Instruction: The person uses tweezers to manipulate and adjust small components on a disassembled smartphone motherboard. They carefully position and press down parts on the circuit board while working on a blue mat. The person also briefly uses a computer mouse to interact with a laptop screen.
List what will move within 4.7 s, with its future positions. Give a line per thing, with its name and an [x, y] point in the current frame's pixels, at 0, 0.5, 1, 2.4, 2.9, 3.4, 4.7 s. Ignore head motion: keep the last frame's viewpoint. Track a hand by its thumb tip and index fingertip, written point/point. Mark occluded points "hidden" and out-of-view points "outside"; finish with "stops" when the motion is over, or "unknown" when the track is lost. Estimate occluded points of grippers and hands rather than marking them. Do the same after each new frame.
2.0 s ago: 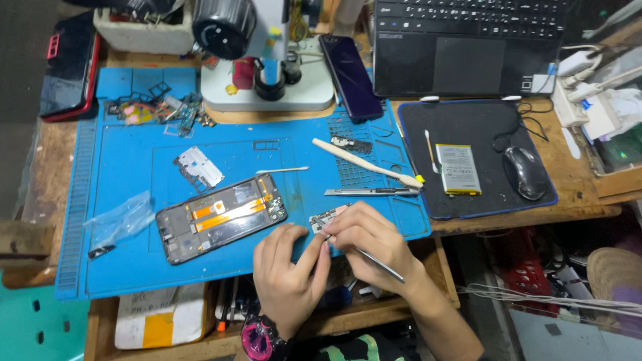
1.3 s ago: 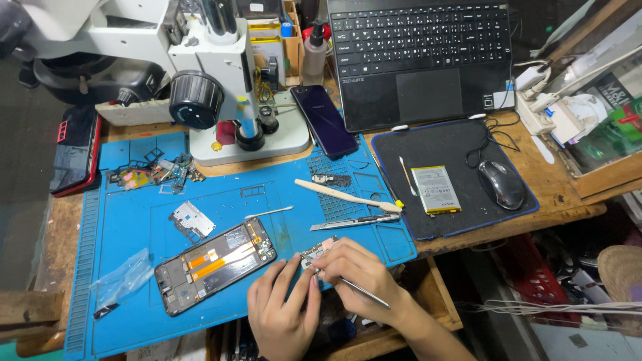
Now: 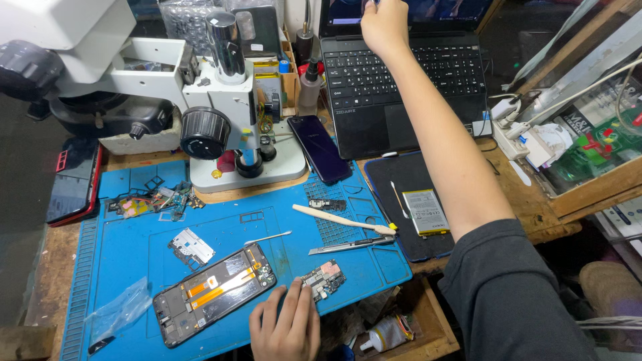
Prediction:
metal tweezers: [376, 3] [378, 5] [379, 8] hidden hidden hidden [359, 282]
right hand: outside/[371, 11] [371, 1]/[377, 16] [376, 10]/[378, 24] outside unknown

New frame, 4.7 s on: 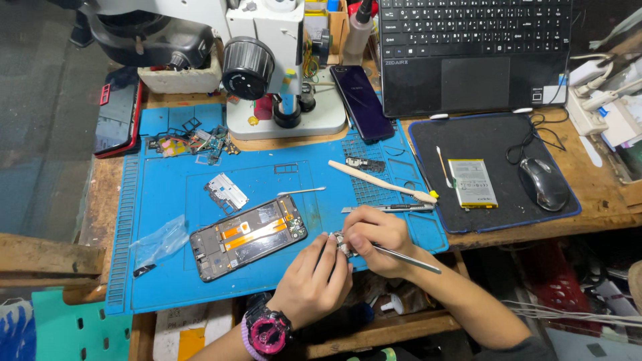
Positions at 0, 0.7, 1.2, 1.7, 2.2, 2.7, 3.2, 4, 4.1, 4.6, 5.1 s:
metal tweezers: [393, 255] [401, 258] [419, 253] [420, 240] [424, 235] [421, 245] [425, 242] [423, 244] [421, 250] [420, 248] [418, 244]
left hand: [346, 264]/[338, 247] [336, 259]/[330, 243] [338, 254]/[334, 242] [336, 258]/[335, 248] [335, 260]/[330, 265] [340, 261]/[318, 266] [345, 267]/[329, 263] [330, 255]/[324, 244] [329, 255]/[324, 244] [320, 259]/[319, 247] [331, 257]/[317, 229]
right hand: [349, 236]/[349, 242] [358, 242]/[353, 246] [392, 241]/[373, 249] [365, 242]/[375, 238] [379, 231]/[384, 231] [380, 255]/[378, 254] [380, 242]/[383, 241] [371, 247]/[376, 241] stops

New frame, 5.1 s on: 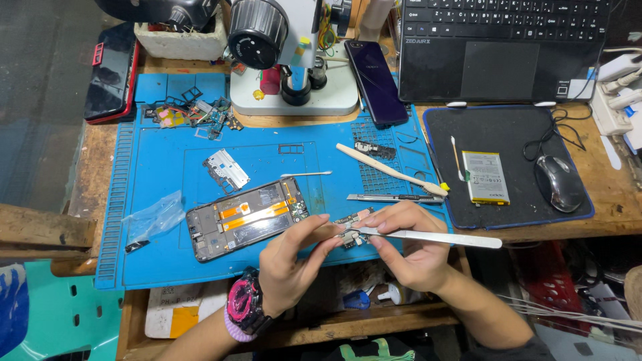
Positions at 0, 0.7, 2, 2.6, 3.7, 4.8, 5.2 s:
metal tweezers: [429, 237] [430, 242] [423, 253] [432, 245] [412, 189] [410, 187] [422, 182]
left hand: [335, 242]/[323, 214] [336, 240]/[324, 214] [336, 240]/[325, 215] [335, 238]/[331, 221] [358, 255]/[358, 229] stops
right hand: [373, 236]/[381, 229] [373, 239]/[382, 233] [366, 244]/[377, 236] [374, 241]/[386, 231] [381, 205]/[376, 204] [378, 206]/[374, 203] [389, 201]/[388, 198]

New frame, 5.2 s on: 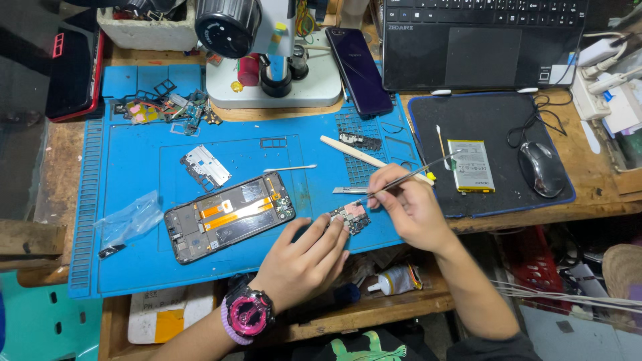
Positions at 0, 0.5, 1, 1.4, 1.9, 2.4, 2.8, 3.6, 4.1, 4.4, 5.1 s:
left hand: [343, 249]/[344, 227] [345, 253]/[347, 223] [350, 261]/[353, 219] [350, 259]/[353, 220] stops

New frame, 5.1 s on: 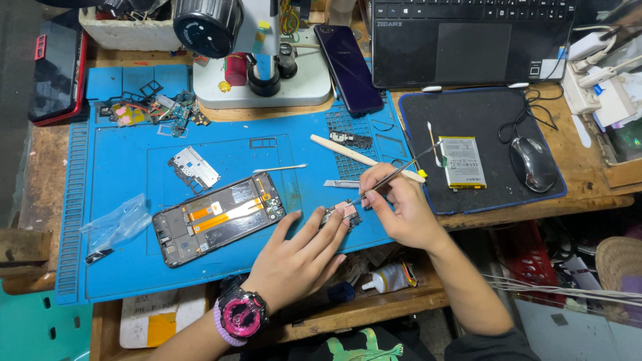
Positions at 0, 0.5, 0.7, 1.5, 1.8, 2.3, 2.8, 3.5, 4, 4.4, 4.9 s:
metal tweezers: [399, 171] [397, 176] [398, 175] [399, 180] [400, 181] [399, 195] [398, 199] [397, 195] [398, 193] [396, 197] [397, 198]
left hand: [341, 253]/[345, 217] [340, 252]/[344, 217] [340, 253]/[344, 218] [337, 252]/[333, 222] [336, 252]/[333, 222] [340, 254]/[340, 214] stops
right hand: [367, 195]/[366, 189] [369, 196]/[368, 191] [370, 198]/[369, 193] [369, 206]/[367, 199] [369, 206]/[367, 201] [367, 213]/[365, 207] stops

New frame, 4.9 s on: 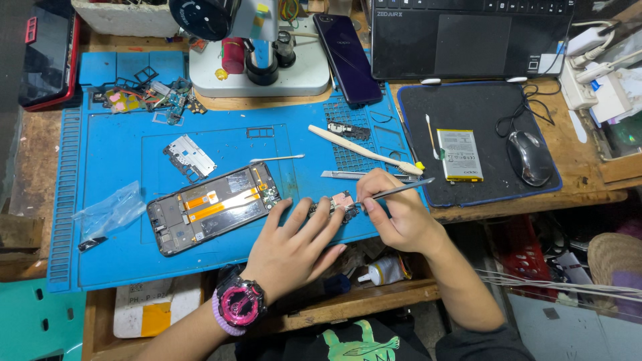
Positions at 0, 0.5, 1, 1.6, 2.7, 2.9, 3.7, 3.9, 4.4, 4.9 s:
metal tweezers: [395, 191] [391, 193] [396, 189] [395, 186] [406, 168] [412, 178] [423, 176] [449, 165] [408, 190] [404, 189]
left hand: [341, 246]/[338, 205] [340, 245]/[337, 207] [340, 245]/[337, 206] [339, 245]/[339, 203] [339, 246]/[332, 205] [338, 244]/[334, 218] [322, 237]/[319, 231] [323, 239]/[316, 241] [332, 245]/[329, 240] [326, 239]/[327, 233]
right hand: [364, 201]/[364, 199] [363, 205]/[363, 203] [364, 201]/[365, 199] [361, 199]/[362, 199] [378, 188]/[373, 186] [384, 198]/[377, 194] [399, 190]/[392, 187] [420, 174]/[414, 172] [382, 208]/[374, 204] [372, 217]/[379, 199]

